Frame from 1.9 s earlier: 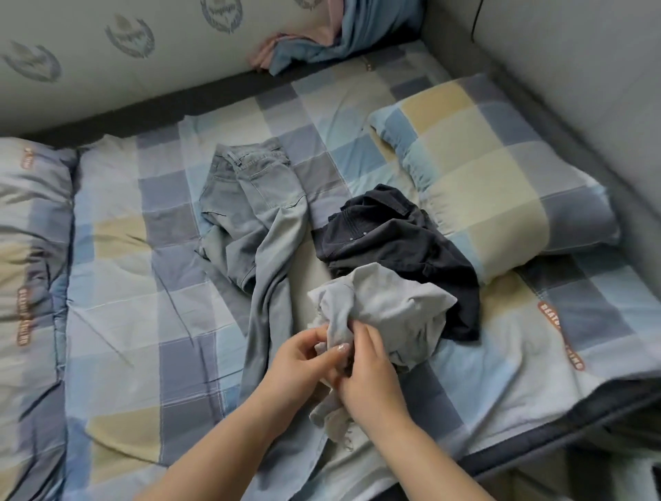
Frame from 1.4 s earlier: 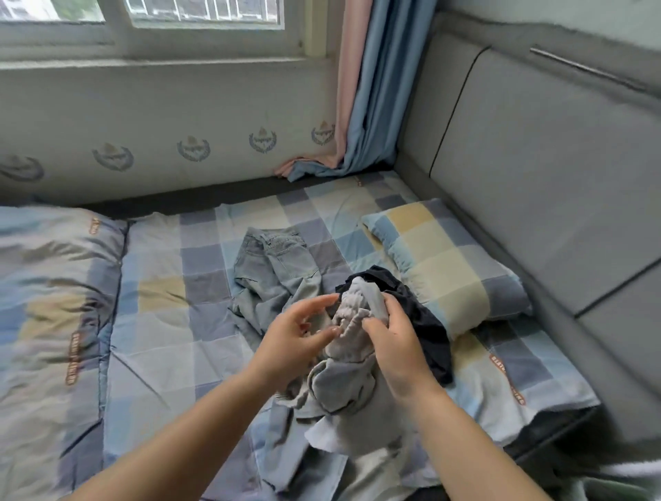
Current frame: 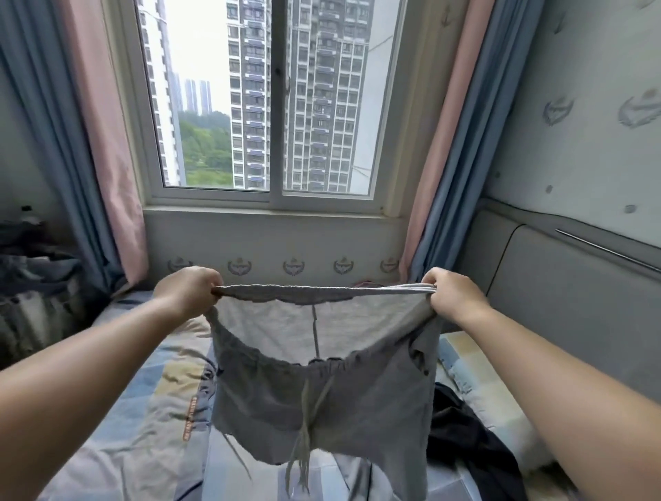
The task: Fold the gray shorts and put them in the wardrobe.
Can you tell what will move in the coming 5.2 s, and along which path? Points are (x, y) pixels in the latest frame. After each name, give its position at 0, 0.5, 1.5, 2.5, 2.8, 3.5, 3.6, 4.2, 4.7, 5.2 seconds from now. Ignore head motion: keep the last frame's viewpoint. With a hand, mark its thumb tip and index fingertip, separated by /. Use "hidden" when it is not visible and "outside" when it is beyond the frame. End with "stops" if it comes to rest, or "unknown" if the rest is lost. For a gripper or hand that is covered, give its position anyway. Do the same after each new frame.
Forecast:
gray drawstring shorts: (322, 382) (308, 405) outside outside outside outside outside outside outside outside
left hand: (215, 291)/(221, 294) (212, 302)/(225, 283) (54, 425)/(82, 406) outside (144, 475)/(147, 470) (186, 448)/(176, 443) (183, 451)/(174, 446) outside outside outside
right hand: (438, 292)/(422, 287) (442, 300)/(418, 294) (439, 386)/(419, 378) (399, 465)/(382, 459) (349, 442)/(337, 431) (291, 427)/(299, 418) (282, 436)/(288, 427) outside/(155, 495) (201, 485)/(202, 469) (301, 459)/(299, 435)

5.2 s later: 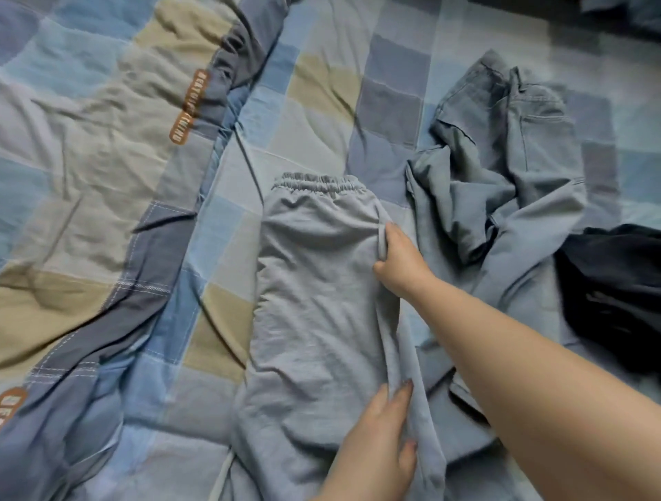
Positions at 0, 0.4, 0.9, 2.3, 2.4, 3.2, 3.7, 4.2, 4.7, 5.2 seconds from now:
gray drawstring shorts: (325, 351) (337, 330) (341, 334) (334, 356) (335, 359) (331, 313) (332, 275) (328, 272) (310, 352) (291, 428)
left hand: (417, 427)/(411, 362) (326, 462)/(328, 442) (283, 481)/(253, 474) outside outside (235, 255)/(239, 258) (234, 248)/(240, 248) (269, 324)/(263, 333) (206, 429)/(210, 430) (198, 461)/(191, 431)
right hand: (378, 260)/(386, 219) (400, 398)/(409, 380) (419, 472)/(424, 447) outside outside (427, 261)/(427, 257) (419, 253)/(422, 243) (380, 332)/(384, 326) (364, 450)/(365, 446) (361, 483)/(373, 456)

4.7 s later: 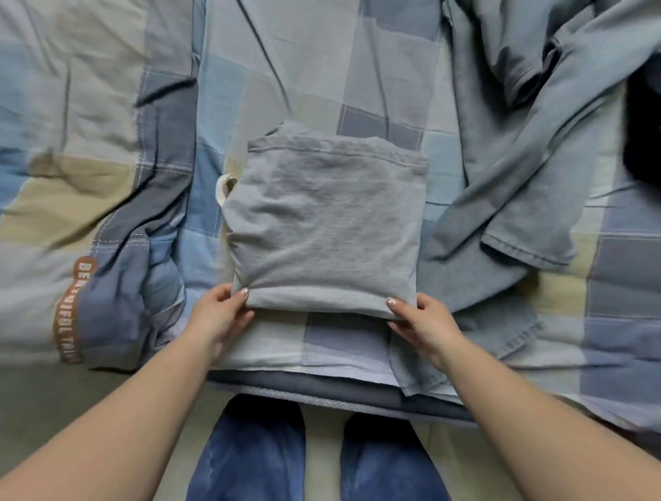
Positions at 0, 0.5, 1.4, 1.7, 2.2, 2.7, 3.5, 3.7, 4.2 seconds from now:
gray drawstring shorts: (330, 222) (319, 286) (320, 276) (320, 276) (321, 279) (335, 299) hidden hidden hidden
left hand: (245, 291)/(248, 291) (241, 312)/(231, 290) (312, 274)/(300, 231) (292, 311)/(287, 268) (258, 268)/(233, 241) (283, 291)/(290, 286) unknown
right hand: (387, 300)/(388, 298) (385, 322)/(396, 303) (330, 308)/(337, 265) (343, 330)/(344, 289) (369, 275)/(392, 254) (387, 297)/(382, 292) unknown

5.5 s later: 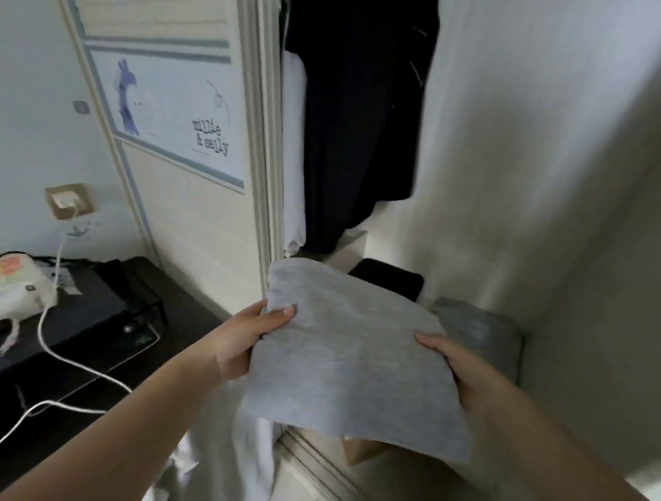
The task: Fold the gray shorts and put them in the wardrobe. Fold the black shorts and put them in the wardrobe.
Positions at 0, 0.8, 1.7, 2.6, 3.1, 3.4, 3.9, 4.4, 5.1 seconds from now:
gray drawstring shorts: (353, 362) (442, 330) (489, 337) (486, 331) stops
left hand: (297, 310)/(307, 308) (416, 303)/(417, 300) (466, 320)/(467, 318) (464, 327)/(465, 318) (479, 345)/(476, 322) (477, 343)/(474, 322) (458, 352)/(453, 334) (454, 336)/(453, 336) (391, 265)/(397, 260)
right hand: (408, 339)/(399, 340) (468, 338)/(466, 336) (516, 341)/(530, 342) (505, 352)/(518, 337) (497, 350)/(520, 338) (493, 349)/(515, 338) (489, 362)/(508, 364) (496, 353)/(497, 352) (406, 269)/(406, 258)

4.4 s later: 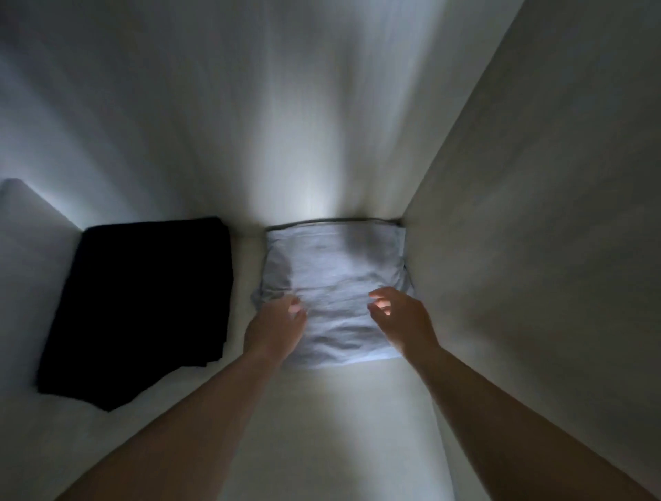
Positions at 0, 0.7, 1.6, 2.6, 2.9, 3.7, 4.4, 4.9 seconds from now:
right hand: (371, 303)/(369, 295) outside unknown

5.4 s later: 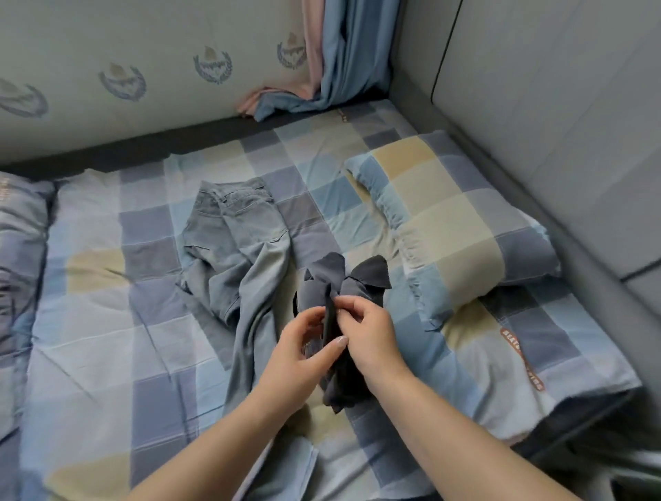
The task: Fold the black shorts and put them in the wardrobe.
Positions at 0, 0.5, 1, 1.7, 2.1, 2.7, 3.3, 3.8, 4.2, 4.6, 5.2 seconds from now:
black shorts: (343, 315) (223, 410) outside outside outside outside outside outside outside outside outside
left hand: (344, 337)/(337, 306) outside unknown

